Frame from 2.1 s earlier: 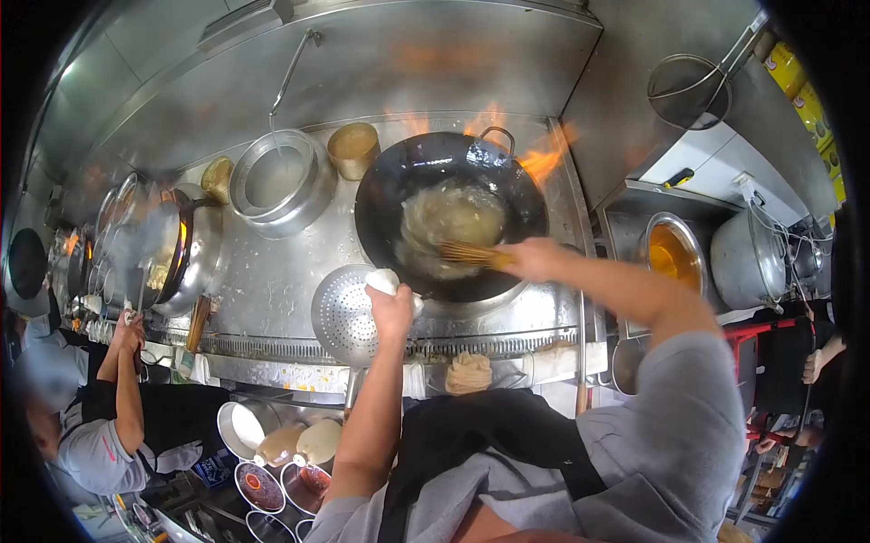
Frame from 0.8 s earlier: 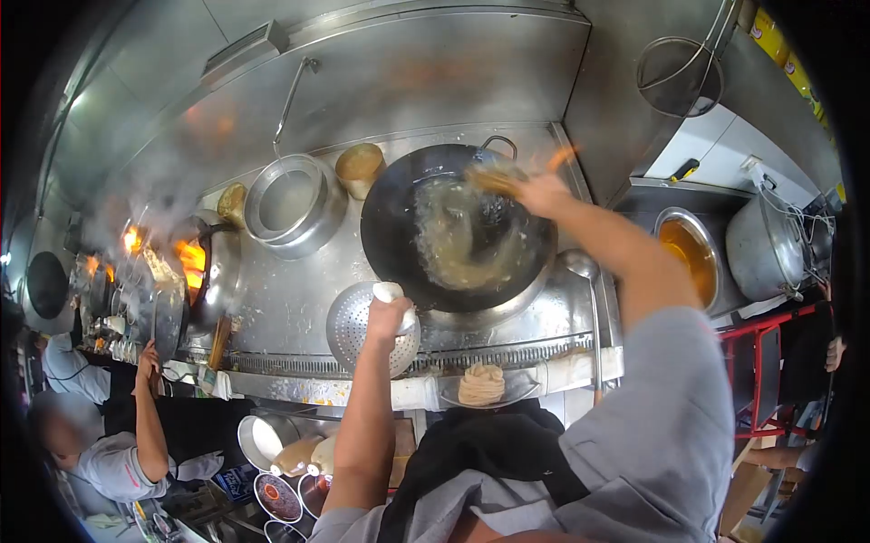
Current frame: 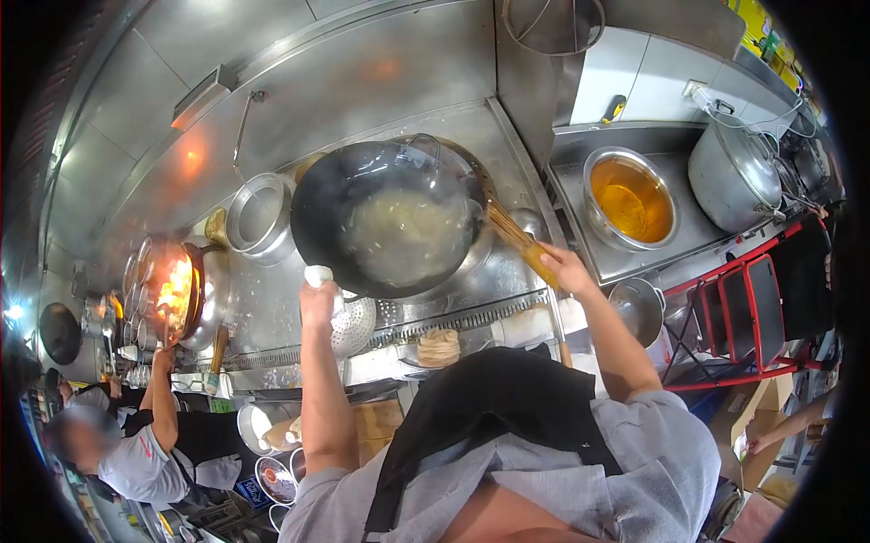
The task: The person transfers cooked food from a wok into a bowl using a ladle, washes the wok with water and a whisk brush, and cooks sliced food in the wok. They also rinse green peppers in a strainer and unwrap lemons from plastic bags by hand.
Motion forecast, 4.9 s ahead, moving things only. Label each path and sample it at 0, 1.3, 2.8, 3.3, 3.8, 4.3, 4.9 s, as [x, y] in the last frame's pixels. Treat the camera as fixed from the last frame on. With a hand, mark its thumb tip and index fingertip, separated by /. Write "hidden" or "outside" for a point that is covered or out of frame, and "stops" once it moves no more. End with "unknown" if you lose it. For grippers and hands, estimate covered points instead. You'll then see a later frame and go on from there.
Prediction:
black wok: [387, 220] [388, 206] [400, 206] stops
bamboo whisk brush: [523, 242] [520, 221] hidden hidden [511, 306] stops
white cloth: [319, 277] [319, 273] [300, 431] [305, 414] [369, 338] [416, 344] [394, 345]
long steel ladle: [551, 292] [551, 292] [239, 227] [224, 232] [285, 198] [378, 262] [401, 208]
left hand: [331, 284]/[330, 278] [332, 283]/[329, 272] [301, 426]/[302, 420] [311, 413]/[309, 403] [360, 328]/[376, 325] [405, 332]/[420, 333] [381, 332]/[393, 338]
right hand: [541, 256]/[538, 247] [532, 225]/[525, 223] [268, 258]/[265, 235] [237, 233]/[241, 234] [332, 189]/[337, 191] [478, 259]/[465, 240] [466, 255]/[460, 217]

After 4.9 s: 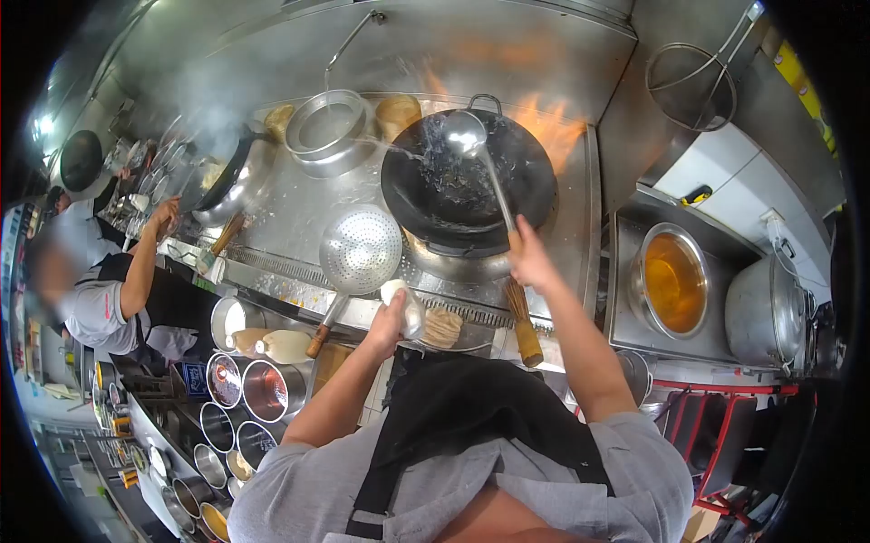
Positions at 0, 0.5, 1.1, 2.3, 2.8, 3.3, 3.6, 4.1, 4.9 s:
bamboo whisk brush: [523, 324] [523, 324] [521, 316] [445, 149] [452, 212] [452, 143] [462, 199] [506, 197] [434, 214]
white cloth: [404, 305] [418, 269] [375, 208] stops
long steel ladle: [493, 183] [583, 297] [532, 279] stops
left hand: [399, 289]/[405, 299] [413, 250]/[428, 262] [386, 212]/[388, 214] [396, 221]/[380, 215] [397, 219]/[379, 214] [397, 218]/[379, 211] [392, 218]/[378, 209] [390, 215]/[377, 207] [396, 213]/[388, 207]
right hand: [512, 256]/[522, 219] [560, 385]/[576, 354] [521, 339]/[540, 322] [450, 163]/[456, 153] [455, 207]/[457, 208] [458, 157]/[463, 147] [474, 210]/[476, 196] [521, 209]/[519, 195] [446, 226]/[448, 210]

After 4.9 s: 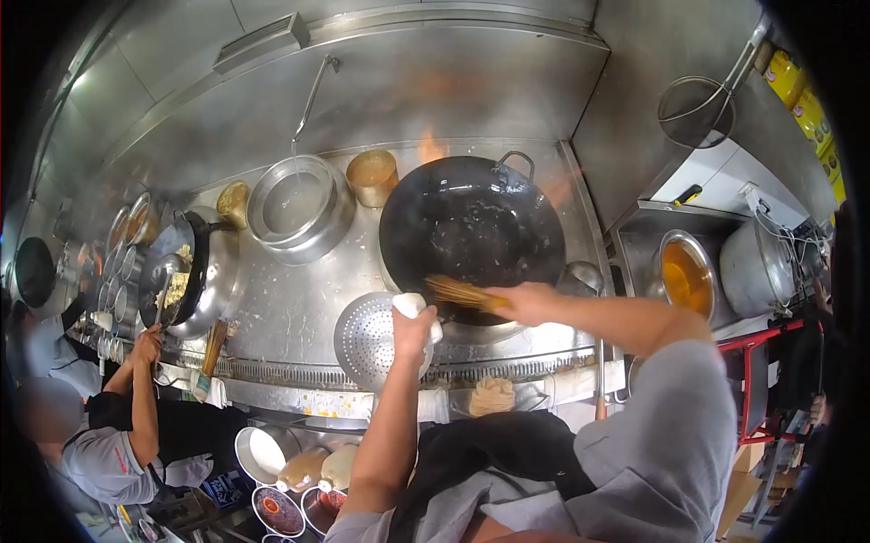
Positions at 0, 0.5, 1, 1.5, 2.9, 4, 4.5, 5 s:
black wok: [472, 239] [471, 242] [472, 245] [473, 240] [477, 244] [523, 244] [514, 257] [478, 246]
bamboo whisk brush: [469, 295] [492, 272] [495, 279] [446, 291] [493, 199] [617, 302] [600, 289] [519, 182]
white cloth: [412, 307] [410, 305] [409, 305] [412, 306] [413, 304] [490, 291] [454, 365] [466, 334]
left hand: [432, 307]/[417, 300] [425, 311]/[411, 300] [425, 312]/[419, 303] [428, 312]/[416, 300] [429, 315]/[426, 307] [495, 306]/[458, 281] [458, 368]/[431, 339] [485, 326]/[474, 323]
right hand: [497, 311]/[487, 289] [514, 284]/[508, 270] [519, 289]/[510, 272] [467, 305]/[461, 288] [516, 218]/[524, 214] [622, 317]/[618, 302] [611, 284]/[597, 290] [511, 194]/[517, 185]

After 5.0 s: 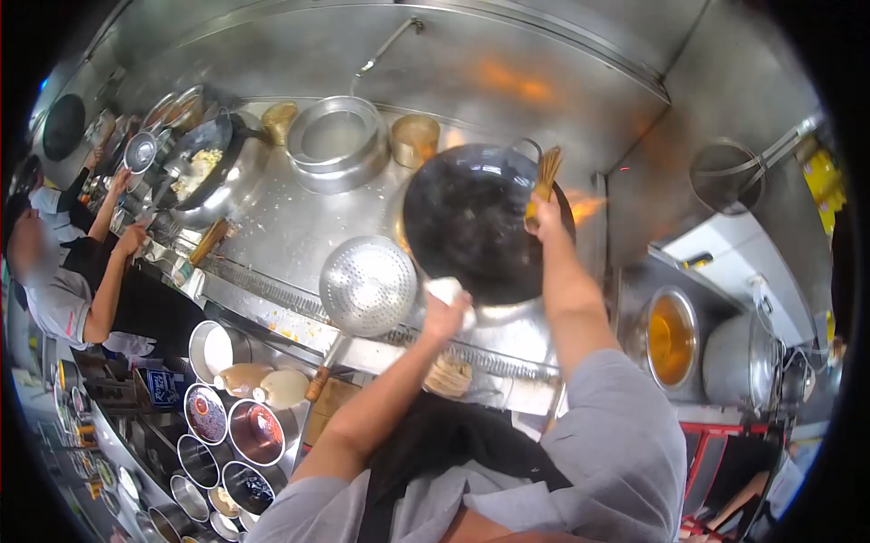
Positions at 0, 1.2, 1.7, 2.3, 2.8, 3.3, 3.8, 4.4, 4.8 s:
bamboo whisk brush: [544, 185] [589, 168] [575, 208] [499, 274] [453, 216] [557, 169] [593, 169] [624, 196] [536, 370]
white cloth: [447, 293] [452, 298] [390, 322] [398, 356] [389, 361] stops
left hand: [467, 295]/[458, 290] [462, 296]/[454, 288] [403, 333]/[396, 310] [403, 367]/[397, 342] [506, 320]/[505, 312] [489, 315]/[492, 308] [486, 314]/[489, 306] [481, 315]/[490, 302] [387, 420]/[379, 406]
right hand: [533, 191]/[541, 187] [586, 187]/[598, 184] [546, 227]/[554, 227] [512, 273]/[512, 263] [468, 230]/[475, 220] [552, 197]/[568, 186] [583, 203]/[597, 198] [619, 224]/[628, 231] [548, 370]/[538, 368]

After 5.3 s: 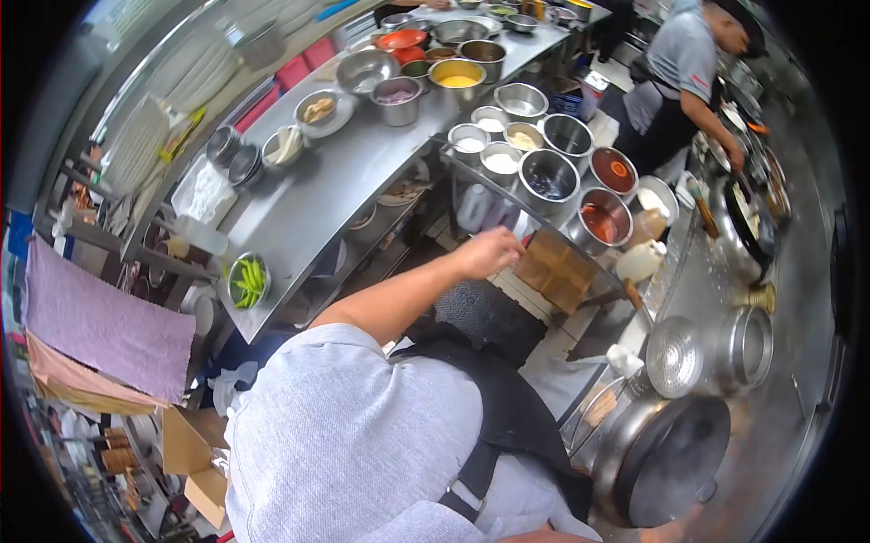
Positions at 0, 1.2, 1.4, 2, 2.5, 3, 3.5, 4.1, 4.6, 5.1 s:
long steel ladle: hidden [520, 482] [594, 512] [754, 418] [762, 369] [777, 396] [719, 485] [675, 514] [765, 380] [775, 368]
small steel bowl: [283, 147] [287, 153] [326, 161] [584, 234] [660, 289] [720, 333] [726, 433] [769, 423] [671, 281] [653, 274]
white food slices: [284, 145] [290, 157] [327, 165] [562, 228] [624, 273] [676, 308] [697, 430] [670, 461] stops
left hand: [513, 257]/[518, 251] [281, 180]/[284, 175] [310, 170]/[312, 173] [524, 219]/[539, 209] [604, 279]/[611, 256] [672, 310]/[678, 299] [708, 419]/[732, 407] [746, 399]/[773, 385] [640, 263]/[648, 248] [619, 264]/[628, 239]
right hand: [626, 344]/[616, 343] [524, 470]/[512, 470] [586, 510]/[576, 515] [731, 416]/[728, 419] [745, 356]/[746, 359] [761, 402]/[758, 402] [689, 490]/[686, 492] [601, 513]/[627, 521] [739, 378]/[750, 380] [773, 371]/[770, 373]

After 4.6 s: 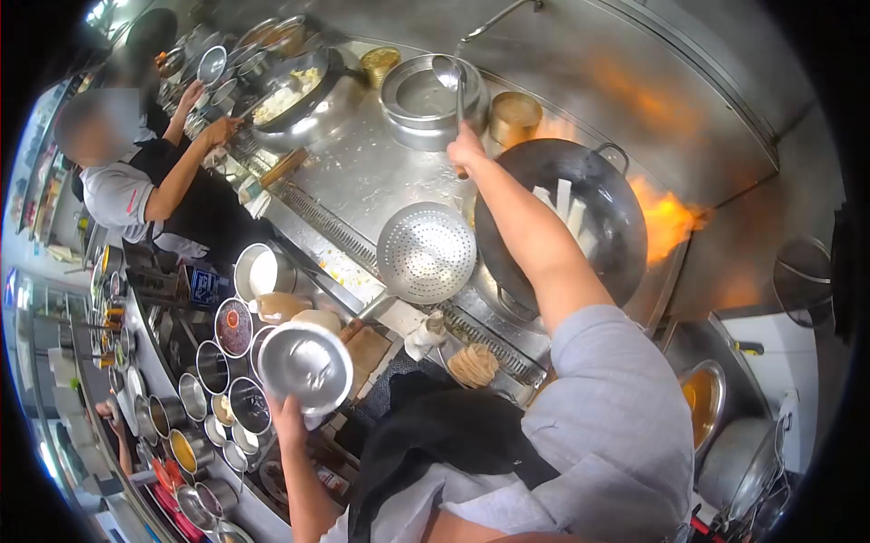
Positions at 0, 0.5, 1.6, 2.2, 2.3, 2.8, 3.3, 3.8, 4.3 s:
long steel ladle: [459, 106] [438, 103] [581, 325] [567, 321] [567, 317] [566, 322] [567, 334] [612, 288] [594, 326]
small steel bowl: [304, 369] [301, 399] [278, 436] [250, 538] outside [257, 540] [257, 540] [257, 540] hidden
brown sauce squeeze bottle: [279, 308] [279, 308] [279, 308] [279, 308] [279, 308] [279, 308] [276, 308] [234, 263] [495, 225]
left hand: [296, 394]/[281, 372] [298, 432]/[276, 406] [269, 460]/[256, 434] [264, 542]/outside outside [274, 457]/[274, 449] [284, 332]/[247, 310] [243, 276]/[205, 258] [457, 240]/[486, 203]
right hand: [456, 144]/[463, 119] [445, 96]/[448, 101] [552, 383]/[575, 348] [523, 366]/[549, 340] [525, 357]/[551, 333] [528, 369]/[557, 347] [532, 397]/[561, 371] [574, 374]/[605, 342] [564, 416]/[591, 377]

